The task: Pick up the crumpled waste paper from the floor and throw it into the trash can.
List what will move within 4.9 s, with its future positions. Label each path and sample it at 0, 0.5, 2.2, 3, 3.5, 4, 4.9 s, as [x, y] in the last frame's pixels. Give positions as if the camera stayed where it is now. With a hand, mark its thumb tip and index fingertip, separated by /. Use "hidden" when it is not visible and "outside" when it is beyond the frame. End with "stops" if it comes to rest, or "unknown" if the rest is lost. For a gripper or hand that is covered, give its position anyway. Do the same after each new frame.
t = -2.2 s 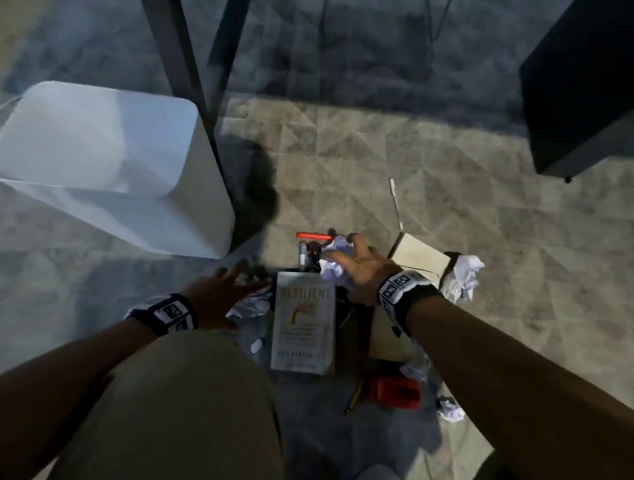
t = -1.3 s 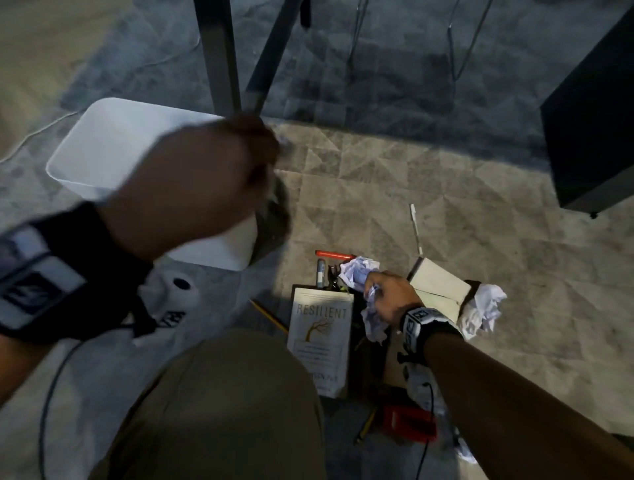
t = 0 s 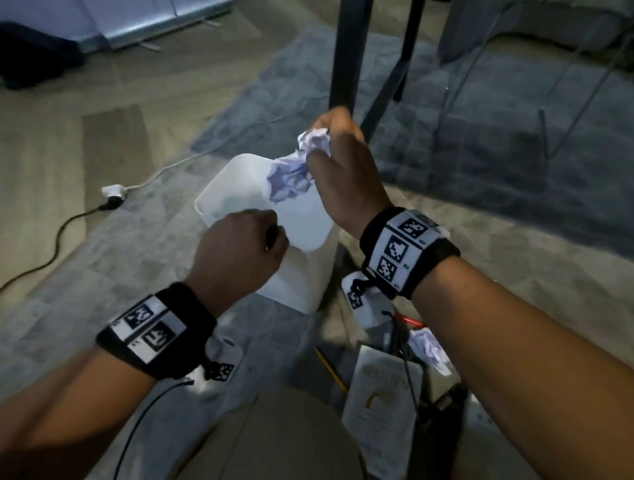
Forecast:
crumpled paper ball: [429, 349] [429, 349] [344, 173] hidden hidden hidden hidden
left hand: [281, 230]/[260, 246] [340, 307]/[318, 315] [340, 195]/[350, 174] [249, 209]/[258, 180] [253, 200]/[267, 156] [445, 357]/[456, 352] outside
right hand: [316, 158]/[314, 148] [409, 204]/[392, 188] unknown

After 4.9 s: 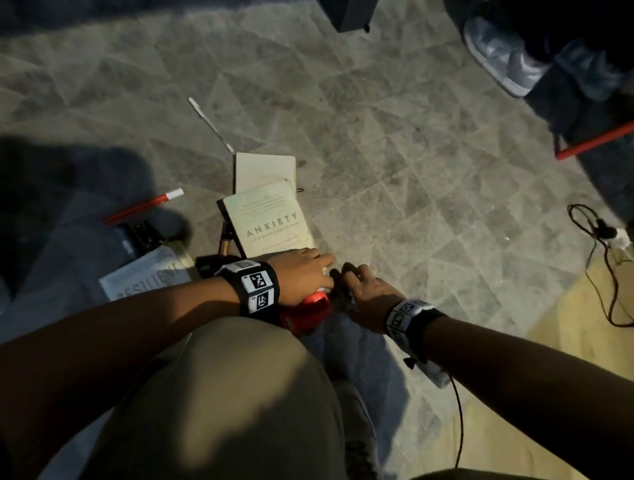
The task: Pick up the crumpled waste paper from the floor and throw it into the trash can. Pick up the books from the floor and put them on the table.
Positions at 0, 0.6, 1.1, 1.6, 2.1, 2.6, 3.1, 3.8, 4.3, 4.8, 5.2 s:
small crumpled paper ball: [326, 272] [149, 173] hidden hidden hidden hidden hidden hidden hidden hidden hidden
small crumpled paper ball: [347, 295] [248, 208] hidden hidden hidden hidden hidden hidden hidden hidden hidden
white book titled Resilient: [147, 279] [147, 279] [147, 279] [147, 279] [147, 279] [168, 313] [135, 320] [113, 320] [54, 288] outside hidden
left hand: [309, 292]/[327, 289] [187, 199]/[200, 164] unknown
right hand: [344, 308]/[345, 278] [256, 226]/[262, 218] outside unknown

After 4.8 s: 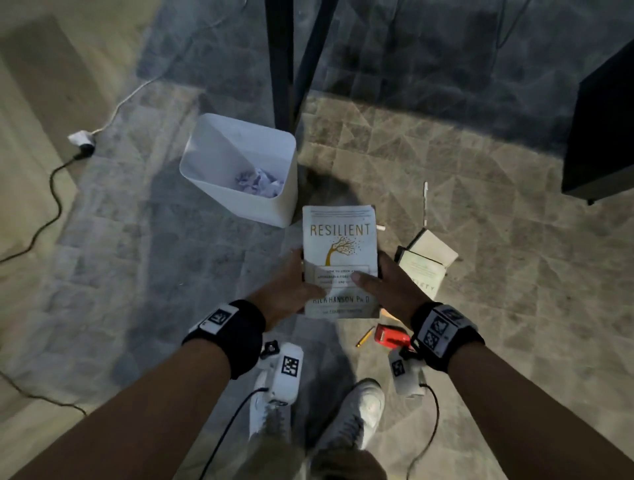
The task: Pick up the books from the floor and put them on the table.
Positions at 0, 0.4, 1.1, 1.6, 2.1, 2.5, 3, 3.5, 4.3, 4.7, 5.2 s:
white book titled Resilient: [340, 260] [372, 268] hidden outside outside outside stops
pale green book titled Anxiety: [420, 276] [420, 276] [420, 276] [420, 276] [420, 276] [420, 276] [420, 276] [420, 276] [423, 287] [469, 291] [386, 295]
left hand: [328, 293]/[324, 252] [335, 323]/[332, 232] unknown
right hand: [350, 273]/[349, 255] [390, 340]/[395, 256] unknown

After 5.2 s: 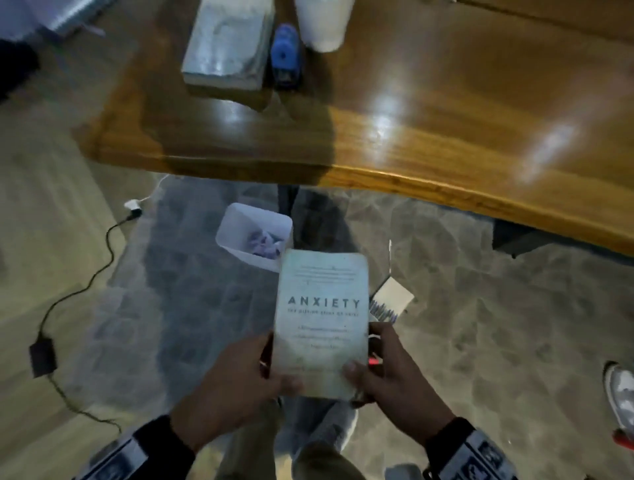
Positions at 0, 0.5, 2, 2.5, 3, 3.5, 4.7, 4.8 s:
pale green book titled Anxiety: [322, 323] [219, 150] [226, 37] stops
notebook with pen-pattern cover: [390, 300] [390, 300] [390, 300] [390, 300] [390, 300] [391, 301] [384, 313] [356, 307]
left hand: [304, 384]/[297, 349] [182, 223]/[173, 192] [213, 96]/[200, 70] [365, 292]/[368, 282] [376, 331]/[373, 328] [383, 309]/[377, 305] [356, 339]/[357, 319] [330, 340]/[332, 317]
right hand: [346, 361]/[356, 334] [248, 196]/[252, 163] [257, 121]/[260, 96] [414, 302]/[416, 295] [403, 349]/[402, 347] [381, 319]/[380, 323] [398, 354]/[392, 357] [378, 350]/[373, 351]

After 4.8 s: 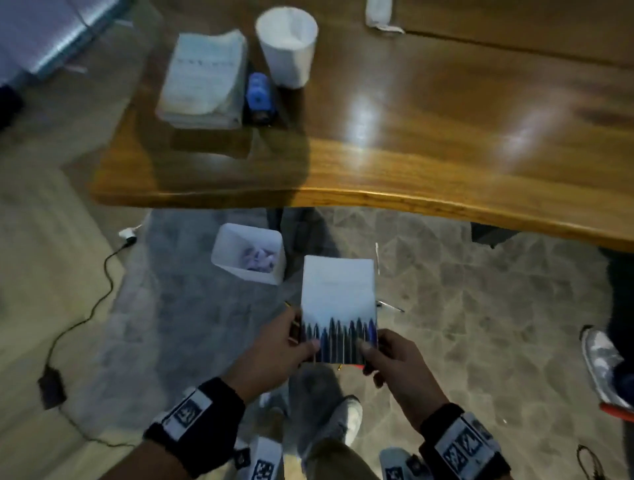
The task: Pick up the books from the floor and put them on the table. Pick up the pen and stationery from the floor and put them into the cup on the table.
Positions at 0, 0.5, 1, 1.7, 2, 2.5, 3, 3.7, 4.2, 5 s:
notebook with pen-pattern cover: [339, 309] [205, 165] [200, 77] stops
green marker: [320, 324] [320, 324] [320, 324] [320, 324] [320, 324] [320, 324] [320, 324] [320, 324] [313, 314] [291, 312]
left hand: [320, 340]/[319, 320] [178, 203]/[166, 181] [171, 93]/[168, 93] [176, 119]/[163, 96] [227, 195]/[226, 178] [341, 299]/[340, 301] [334, 334]/[333, 338] [322, 337]/[322, 328] [318, 328]/[318, 328] [303, 318]/[305, 323]
right hand: [361, 344]/[358, 346] [230, 199]/[224, 202] [202, 102]/[211, 86] [207, 144]/[213, 97] [262, 191]/[261, 164] [374, 300]/[373, 287] [378, 357]/[377, 349] [335, 360]/[339, 357] [340, 338]/[341, 336] [342, 327]/[344, 334]

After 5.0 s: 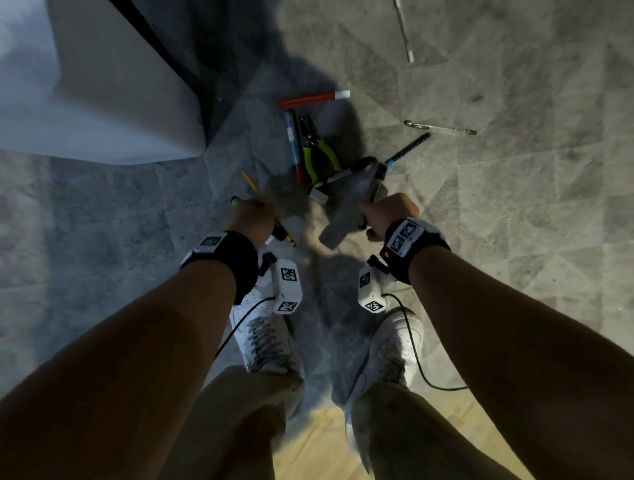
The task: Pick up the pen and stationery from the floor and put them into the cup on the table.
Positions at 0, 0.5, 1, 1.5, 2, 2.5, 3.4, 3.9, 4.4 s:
long yellow pencil: [266, 205] [311, 204] hidden hidden hidden hidden hidden hidden hidden
green marker: [241, 204] [262, 189] hidden hidden hidden hidden hidden hidden hidden
clear pen with black cap: [372, 194] [404, 198] hidden hidden hidden hidden hidden hidden hidden
left hand: [271, 208]/[277, 219] [300, 228]/[297, 249] unknown
right hand: [357, 204]/[365, 216] [396, 245]/[392, 265] unknown

